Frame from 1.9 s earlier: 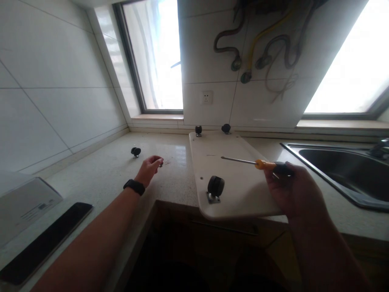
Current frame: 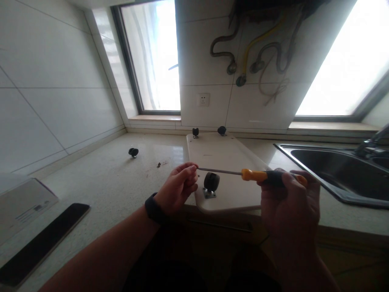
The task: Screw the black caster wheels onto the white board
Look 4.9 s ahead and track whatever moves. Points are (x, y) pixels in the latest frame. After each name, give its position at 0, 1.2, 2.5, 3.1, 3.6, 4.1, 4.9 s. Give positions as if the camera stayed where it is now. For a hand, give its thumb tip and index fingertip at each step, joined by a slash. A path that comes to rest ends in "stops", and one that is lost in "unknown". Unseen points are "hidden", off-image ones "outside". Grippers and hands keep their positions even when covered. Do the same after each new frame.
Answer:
orange and black screwdriver: (250, 174) hidden (202, 150) (193, 150) (195, 151) (196, 152) (203, 152)
small screw: (198, 169) hidden (200, 190) stops
left hand: (198, 168)/(195, 170) (201, 180)/(206, 181) (202, 181)/(203, 183) (199, 182)/(204, 183) (197, 183)/(206, 181) (202, 180)/(205, 182) (206, 182)/(205, 181)

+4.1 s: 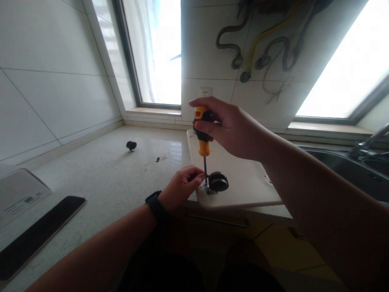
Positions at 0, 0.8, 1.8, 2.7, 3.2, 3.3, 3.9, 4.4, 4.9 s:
left hand: (205, 175)/(208, 178) (209, 178)/(207, 176) (210, 172)/(209, 171) (210, 170)/(211, 170) (208, 169)/(212, 168) (208, 169)/(212, 167) (207, 169)/(210, 170) (211, 172)/(208, 170) (211, 174)/(212, 169)
right hand: (194, 125)/(188, 110) (194, 130)/(205, 109) (207, 124)/(196, 113) (194, 133)/(195, 114) (198, 131)/(190, 106) (197, 134)/(195, 109) (199, 130)/(198, 114) (201, 132)/(196, 106) (200, 133)/(209, 106)

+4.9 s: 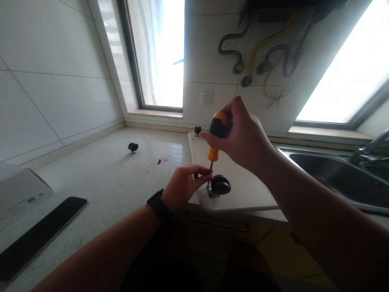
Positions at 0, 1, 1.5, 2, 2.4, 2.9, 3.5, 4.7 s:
left hand: (213, 177)/(214, 172) (215, 174)/(216, 171) (218, 165)/(218, 167) (222, 168)/(215, 169) stops
right hand: (204, 137)/(212, 110) (207, 134)/(209, 119) (219, 124)/(210, 113) (207, 124)/(215, 119) (210, 135)/(215, 123) (215, 130)/(205, 112) (208, 132)/(206, 114) (203, 132)/(222, 121)

